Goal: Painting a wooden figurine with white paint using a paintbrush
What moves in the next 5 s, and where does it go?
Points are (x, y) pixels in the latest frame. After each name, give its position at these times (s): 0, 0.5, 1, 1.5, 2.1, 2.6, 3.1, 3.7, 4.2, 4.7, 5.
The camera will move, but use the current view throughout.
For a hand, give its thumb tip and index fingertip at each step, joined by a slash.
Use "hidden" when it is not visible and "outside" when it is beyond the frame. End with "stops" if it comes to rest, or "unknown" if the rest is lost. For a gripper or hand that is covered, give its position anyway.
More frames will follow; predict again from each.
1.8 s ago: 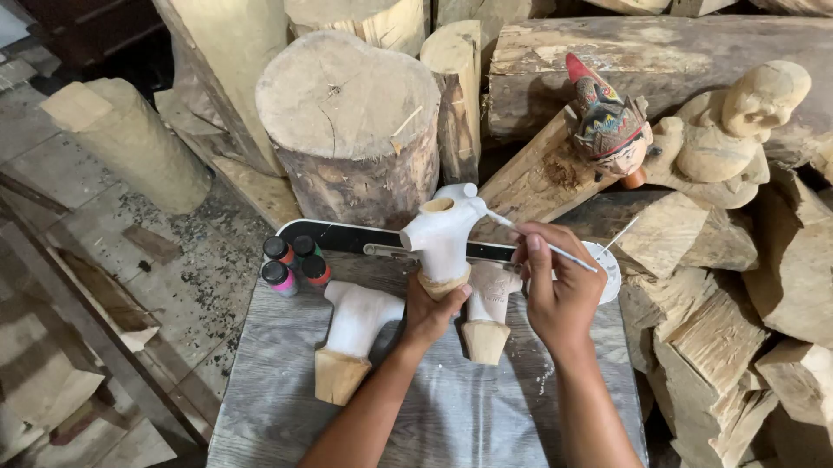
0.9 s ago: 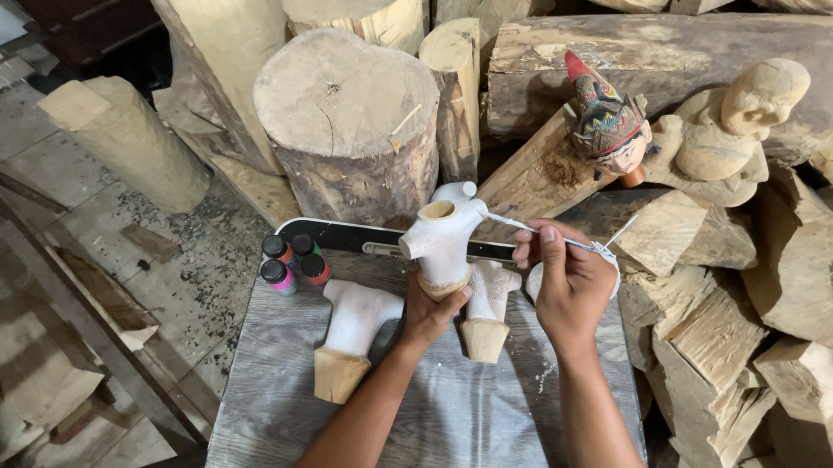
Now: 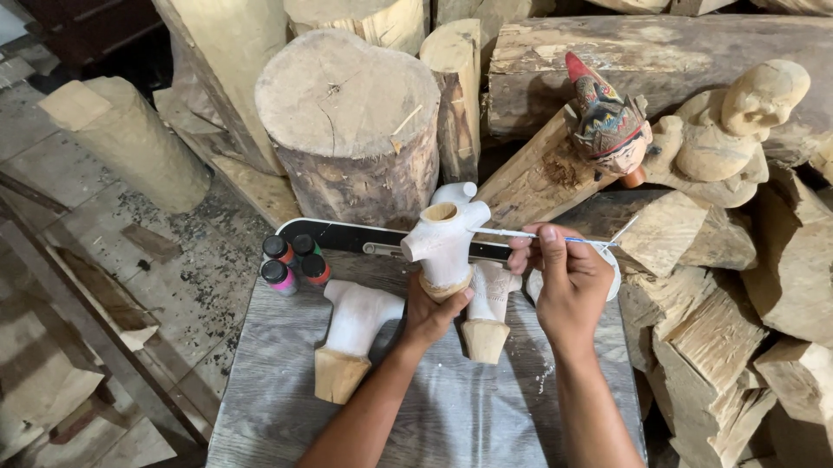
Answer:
white-painted wooden torso figurine: (445, 243) (449, 242) (449, 238) (446, 236) (448, 236) (445, 234) (443, 235) (441, 233) (436, 230) stops
thin paintbrush: (544, 237) (554, 246) (555, 267) (524, 262) (537, 259) (533, 258) (518, 258) (525, 254) (535, 244) (528, 255) (512, 255)
left hand: (467, 283)/(456, 290) (471, 286)/(453, 259) (473, 277)/(444, 245) (475, 273)/(439, 242) (475, 273)/(437, 242) (471, 270)/(432, 241) (471, 270)/(432, 241) (470, 267)/(428, 238) (467, 262)/(421, 235) stops
right hand: (552, 228)/(527, 229) (564, 238)/(540, 238) (565, 261)/(536, 263) (522, 260)/(500, 256) (537, 253)/(515, 249) (529, 251)/(510, 249) (513, 255)/(495, 251) (522, 250)/(503, 245) (536, 242)/(516, 235) (523, 249)/(503, 243) (505, 249)/(490, 248)

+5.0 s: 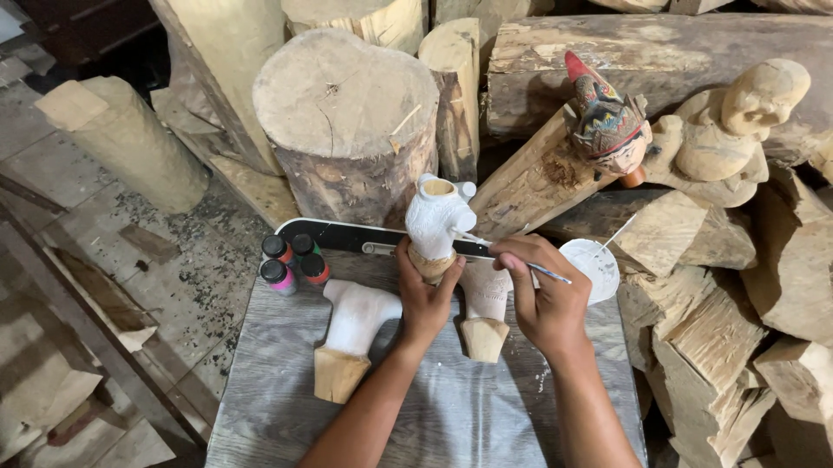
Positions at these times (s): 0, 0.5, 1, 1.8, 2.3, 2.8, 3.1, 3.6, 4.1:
thin paintbrush: (513, 256) (523, 252) (518, 252) (518, 252) (516, 252) (517, 254) (538, 248) (548, 232) (553, 230)
left hand: (466, 258)/(419, 235) (463, 257)/(417, 234) (464, 256)/(418, 234) (463, 256)/(418, 234) (464, 258)/(419, 237) (466, 258)/(422, 236) (464, 260)/(422, 238) (472, 276)/(442, 246) (470, 280)/(444, 249)
right hand: (506, 250)/(490, 249) (521, 247)/(504, 246) (514, 246)/(498, 247) (512, 243)/(496, 242) (509, 242)/(492, 238) (507, 245)/(491, 240) (537, 241)/(516, 241) (557, 232)/(540, 231) (563, 226)/(546, 225)

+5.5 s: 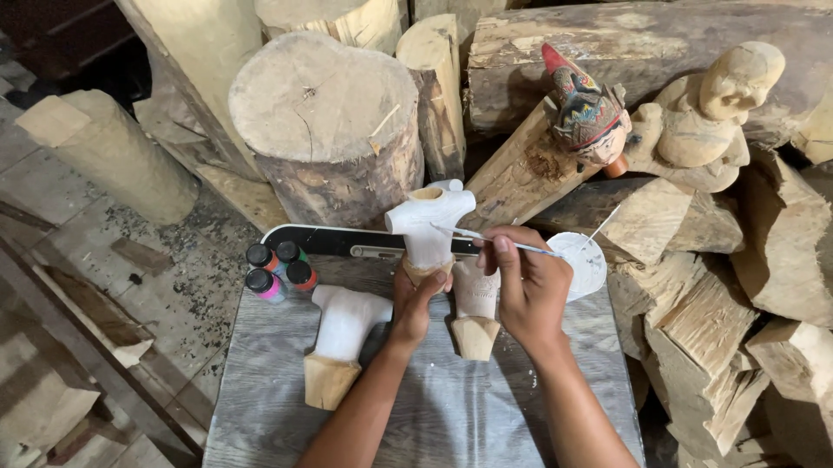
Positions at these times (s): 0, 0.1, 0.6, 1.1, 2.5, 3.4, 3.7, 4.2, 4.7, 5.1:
white-painted wooden torso figurine: (429, 234) (429, 235) (433, 237) (432, 238) (427, 231) (430, 226) (425, 225) (422, 216) stops
thin paintbrush: (496, 241) (502, 236) (512, 239) (532, 235) (520, 232) (534, 211) (526, 215) (516, 222) (511, 224) (493, 224)
left hand: (444, 273)/(442, 256) (444, 274)/(440, 256) (446, 277)/(439, 257) (446, 279)/(438, 256) (442, 268)/(431, 248) (453, 259)/(424, 229) (449, 263)/(418, 233) (454, 251)/(413, 227) (457, 252)/(406, 223) (455, 248)/(403, 225)
right hand: (504, 236)/(487, 235) (520, 235)/(498, 232) (511, 232)/(495, 232) (530, 229)/(512, 225) (515, 224)/(500, 223) (537, 205)/(517, 206) (529, 209)/(513, 210) (512, 215)/(498, 217) (500, 217)/(487, 217) (487, 218)/(473, 217)

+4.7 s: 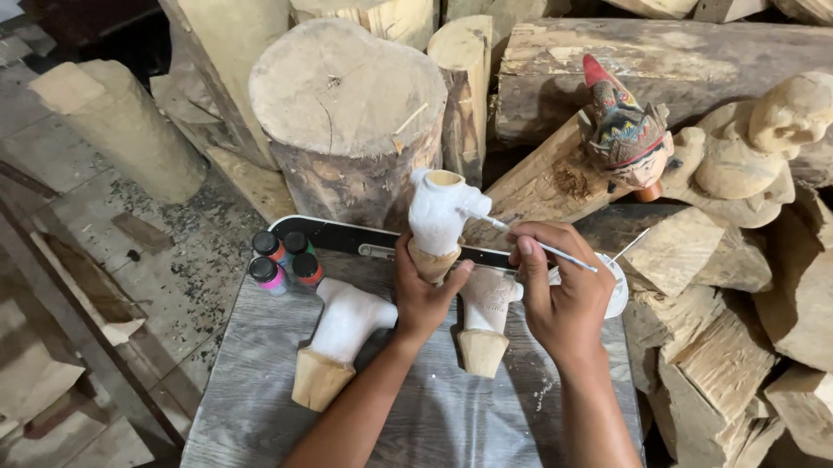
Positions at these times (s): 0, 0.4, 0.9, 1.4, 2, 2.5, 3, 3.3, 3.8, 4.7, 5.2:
white-painted wooden torso figurine: (439, 225) (435, 226) (438, 228) (441, 228) (443, 230) (455, 235) stops
thin paintbrush: (540, 243) (521, 241) (525, 238) (527, 242) (522, 246) (543, 245) (538, 246) (524, 248) (516, 250) (500, 257) (499, 257)
right hand: (529, 234)/(514, 233) (515, 233)/(499, 231) (522, 233)/(507, 230) (518, 232)/(500, 230) (513, 236)/(494, 232) (537, 233)/(513, 231) (530, 236)/(504, 239) (516, 241)/(496, 241) (507, 244)/(490, 239) (487, 251)/(475, 258) (487, 252)/(471, 248)

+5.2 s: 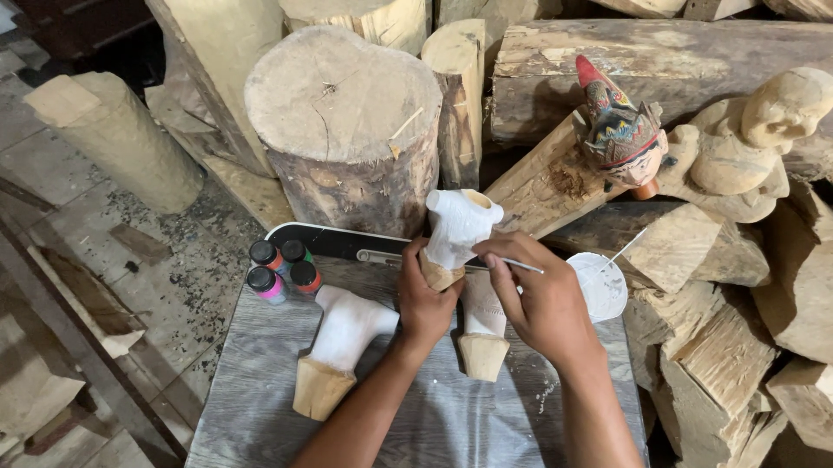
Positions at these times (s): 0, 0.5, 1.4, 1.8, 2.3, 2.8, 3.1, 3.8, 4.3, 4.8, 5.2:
white-painted wooden torso figurine: (454, 238) (451, 237) (443, 234) (437, 236) (438, 235) (432, 238) (449, 233) (441, 230) (445, 232) stops
thin paintbrush: (498, 259) (501, 257) (575, 233) (655, 261) (610, 260) (614, 254) (596, 263) (517, 257) (519, 256) (530, 253) (523, 259)
left hand: (461, 272)/(426, 239) (453, 268)/(423, 237) (460, 272)/(410, 241) (465, 281)/(424, 254) (474, 280)/(423, 247) (475, 281)/(423, 247) (471, 278)/(435, 244) (465, 268)/(432, 245) (467, 271)/(430, 240) (473, 274)/(428, 240) (474, 273)/(427, 238)
right hand: (486, 254)/(470, 250) (489, 250)/(472, 245) (573, 234)/(562, 223) (647, 261)/(646, 264) (588, 275)/(592, 279) (597, 258)/(604, 271) (590, 272)/(590, 274) (512, 264)/(508, 253) (513, 262)/(504, 247) (521, 249)/(509, 239) (513, 258)/(499, 253)

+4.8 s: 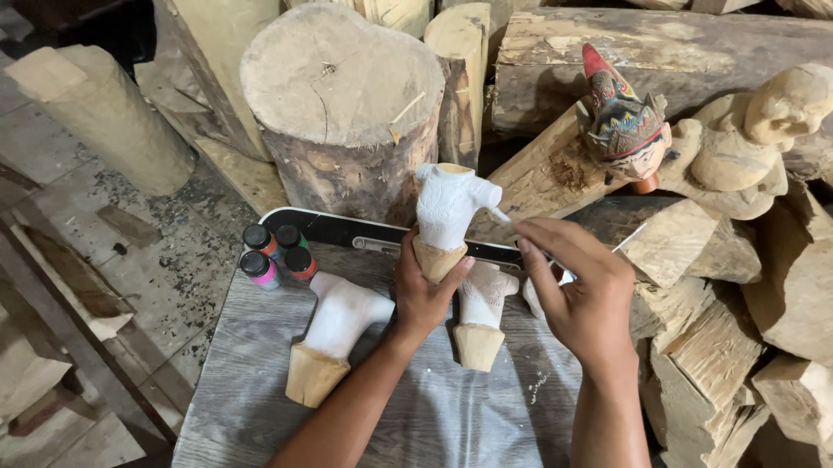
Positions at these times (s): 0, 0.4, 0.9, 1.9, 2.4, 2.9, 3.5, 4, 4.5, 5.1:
thin paintbrush: (532, 242) (524, 249) (521, 250) (498, 268) (549, 238) (533, 245) (510, 269) (526, 243) (529, 258) (540, 247)
right hand: (523, 238)/(511, 228) (514, 247)/(501, 242) (516, 246)/(500, 241) (487, 261)/(471, 256) (547, 233)/(531, 227) (528, 239)/(511, 235) (499, 260)/(479, 260) (526, 241)/(508, 231) (525, 252)/(504, 251) (532, 238)/(515, 233)

